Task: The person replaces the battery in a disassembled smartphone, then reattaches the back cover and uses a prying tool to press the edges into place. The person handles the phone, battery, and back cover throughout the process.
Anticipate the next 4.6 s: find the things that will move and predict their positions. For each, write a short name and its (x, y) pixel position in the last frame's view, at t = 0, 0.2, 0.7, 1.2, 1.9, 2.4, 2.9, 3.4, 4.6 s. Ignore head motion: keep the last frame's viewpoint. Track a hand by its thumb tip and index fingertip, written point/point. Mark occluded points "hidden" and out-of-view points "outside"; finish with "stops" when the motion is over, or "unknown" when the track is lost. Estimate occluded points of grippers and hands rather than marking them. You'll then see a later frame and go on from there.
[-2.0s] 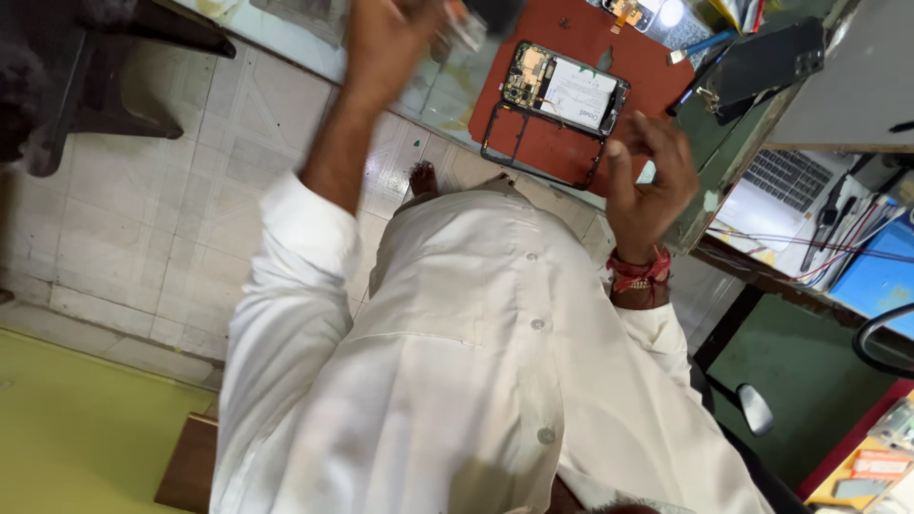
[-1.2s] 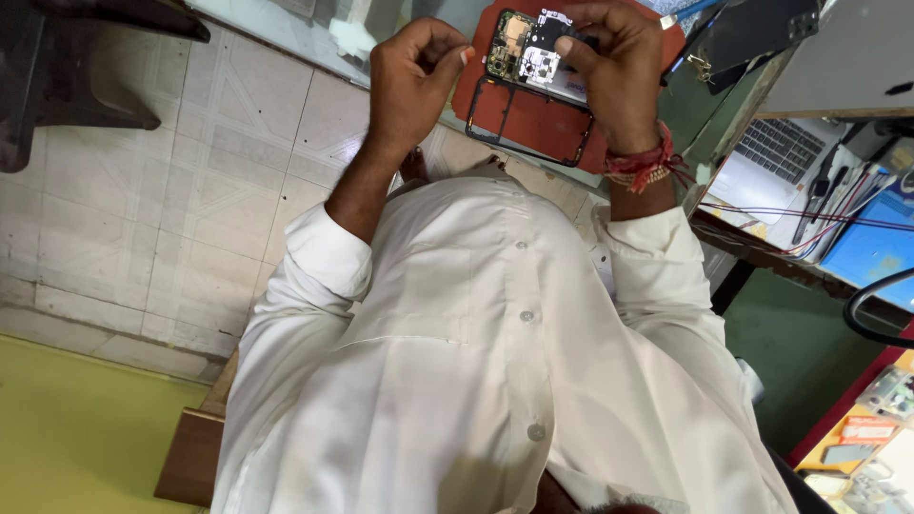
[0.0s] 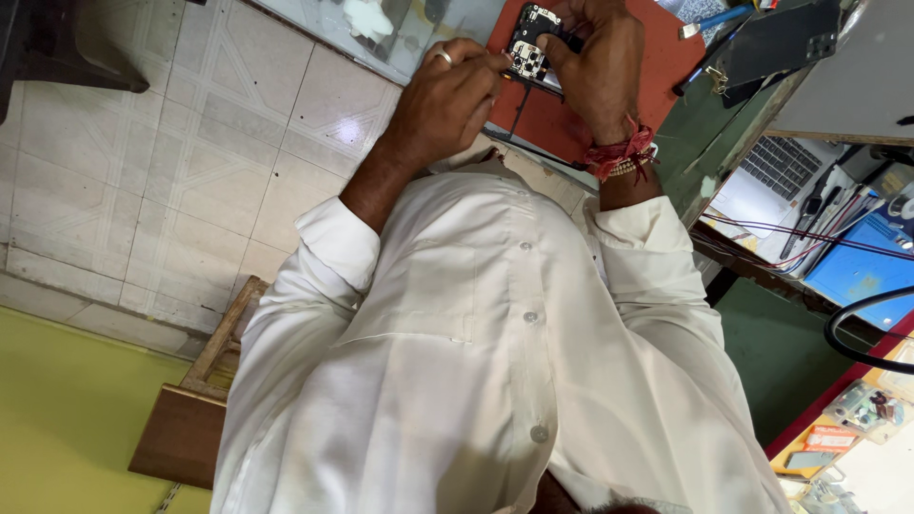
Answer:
left hand: (490, 99)/(490, 91) (500, 97)/(510, 81) (501, 92)/(504, 85) (489, 86)/(510, 68) (484, 92)/(488, 90) (493, 103)/(499, 96) (500, 103)/(512, 87) (508, 104)/(513, 89) (527, 97)/(537, 69)
right hand: (541, 38)/(558, 20) (539, 39)/(557, 23) (541, 40)/(559, 19) (542, 39)/(558, 20) (544, 38)/(568, 20) (545, 42)/(570, 22) (546, 38)/(569, 27) (541, 41)/(556, 24) (561, 65)/(552, 31)

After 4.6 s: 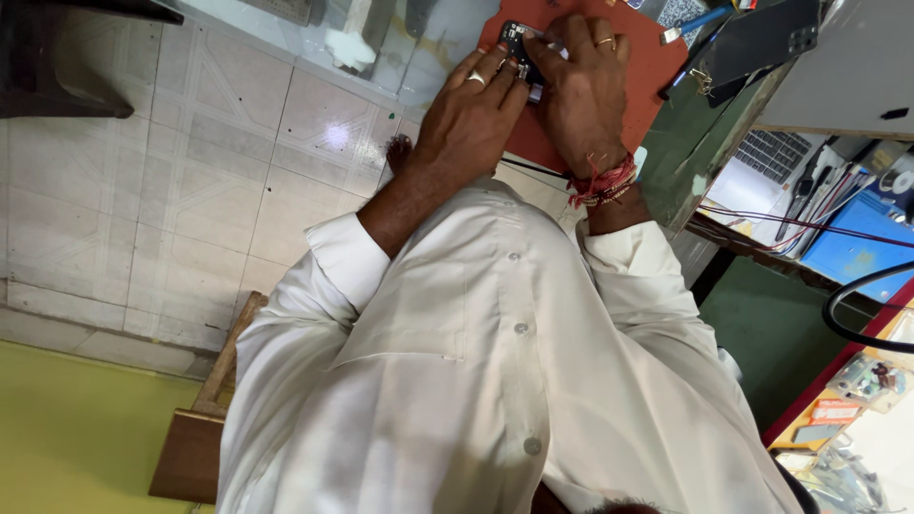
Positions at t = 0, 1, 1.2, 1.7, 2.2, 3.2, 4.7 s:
opened smartphone: (550, 71) (565, 79) (568, 72) (565, 65) (544, 63) (528, 78) (527, 80)
black motherboard cover plate: (517, 53) (526, 64) (528, 56) (525, 48) (505, 48) (483, 73) (483, 73)
black plastic phone midframe: (534, 133) (534, 133) (534, 133) (526, 122) (506, 120) (519, 78) (518, 82)
left hand: (511, 107)/(519, 78) (511, 89)/(524, 62) (500, 69)/(516, 45) (506, 56)/(525, 32) (487, 56)/(500, 33) (461, 107)/(492, 17) (460, 113)/(482, 24)
right hand: (543, 73)/(531, 41) (645, 92)/(635, 43) (587, 174)/(605, 151) (569, 190)/(584, 162) (569, 169)/(573, 163) (602, 62)/(605, 66) (565, 135)/(600, 72)

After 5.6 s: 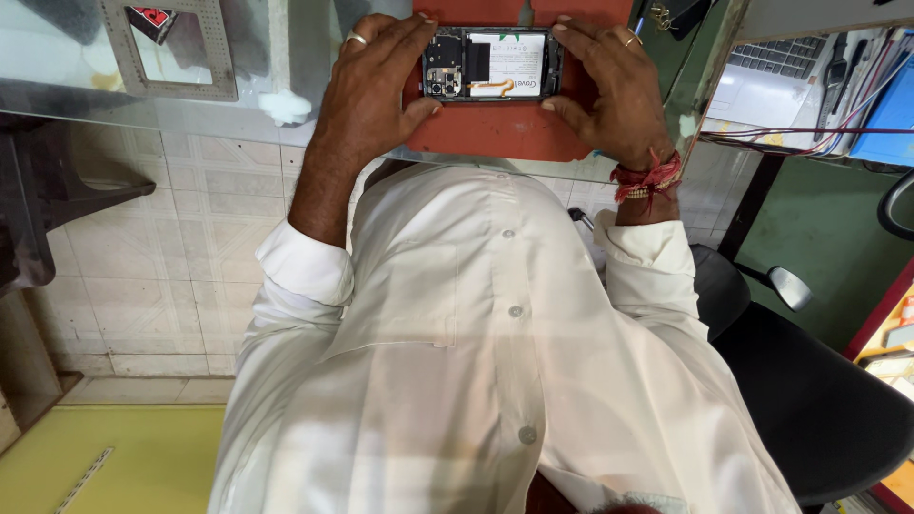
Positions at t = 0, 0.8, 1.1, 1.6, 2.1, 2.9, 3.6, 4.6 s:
left hand: (434, 113)/(432, 20) (431, 113)/(426, 18) (426, 111)/(427, 22) (430, 112)/(422, 23) (431, 109)/(429, 32) (456, 110)/(462, 18) (493, 93)/(516, 12) (525, 113)/(547, 25)
right hand: (545, 108)/(560, 27) (489, 119)/(500, 50) (450, 118)/(434, 87) (447, 115)/(434, 67) (441, 115)/(435, 55) (483, 113)/(504, 4) (501, 113)/outside (535, 115)/(576, 27)

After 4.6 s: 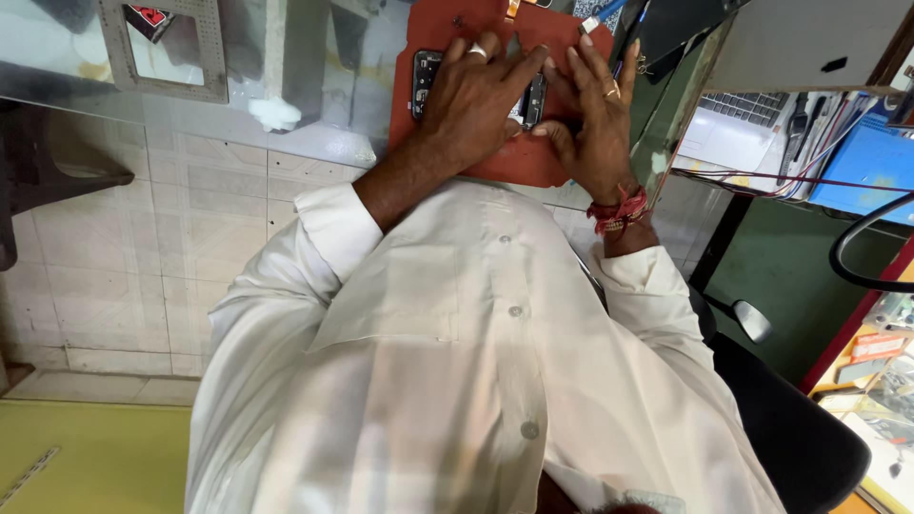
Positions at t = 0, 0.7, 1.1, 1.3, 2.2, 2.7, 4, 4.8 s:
black motherboard cover plate: (427, 84) (427, 84) (427, 84) (427, 84) hidden hidden (423, 83) (450, 76)
left hand: (515, 127)/(540, 46) (524, 129)/(546, 50) (525, 128)/(546, 50) (525, 130)/(546, 54) (503, 125)/(522, 44) (483, 126)/(506, 47) (437, 116)/(442, 21) (436, 110)/(439, 24)
right hand: (525, 129)/(566, 49) (529, 128)/(542, 100) (532, 136)/(538, 110) (532, 137)/(538, 106) (501, 127)/(531, 59) (496, 133)/(514, 58) (451, 120)/(470, 43) (459, 115)/(460, 42)

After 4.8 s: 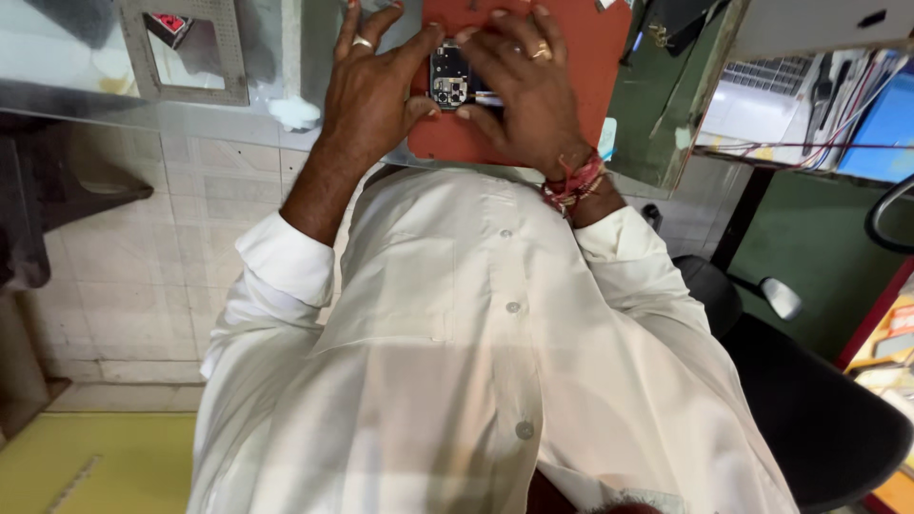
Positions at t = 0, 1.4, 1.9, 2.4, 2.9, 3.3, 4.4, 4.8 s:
opened smartphone: (488, 79) (484, 38) (468, 48) (496, 86) stops
black plastic phone midframe: (488, 80) (484, 38) (465, 44) (497, 83) (508, 70) stops
left hand: (440, 110)/(439, 24) (412, 36)/(410, 14) (473, 71)/(471, 51) (487, 111)/(497, 65) (506, 81)/(504, 54) (510, 79)/(504, 49) (499, 79)/(495, 45) (495, 72)/(497, 53)
right hand: (463, 114)/(461, 40) (522, 67)/(547, 50) (466, 116)/(504, 65) (508, 88)/(518, 53) (527, 81)/(549, 67) (528, 80)/(548, 83) (514, 87)/(537, 69) (507, 76)/(527, 62)

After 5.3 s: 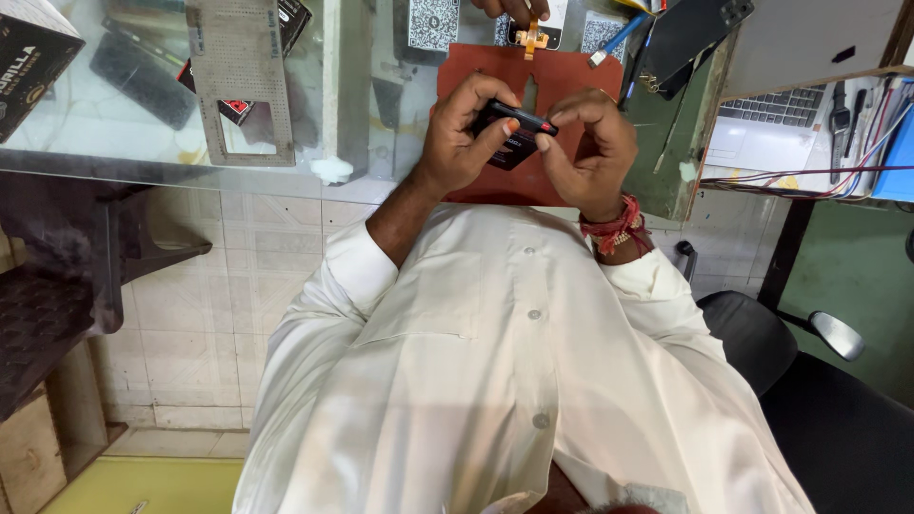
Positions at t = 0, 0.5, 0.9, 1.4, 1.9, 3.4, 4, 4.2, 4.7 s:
opened smartphone: (514, 128) (510, 130) (495, 126) (508, 126) (518, 120) (511, 138) (517, 145) (516, 147) (537, 162)
black plastic phone midframe: (517, 119) (513, 120) (497, 122) (511, 121) (518, 111) (512, 133) (518, 140) (517, 142) (538, 159)
left hand: (514, 120)/(510, 101) (520, 127)/(520, 113) (468, 102)/(456, 82) (495, 119)/(486, 85) (526, 120)/(527, 104) (493, 131)/(499, 102) (490, 133)/(491, 124) (487, 135)/(487, 125) (533, 153)/(522, 148)
right hand: (540, 133)/(558, 118) (531, 133)/(551, 112) (507, 139)/(515, 122) (525, 135)/(532, 122) (536, 109)/(547, 81) (522, 148)/(527, 135) (530, 152)/(543, 129) (544, 158)/(553, 145) (542, 158)/(551, 148)

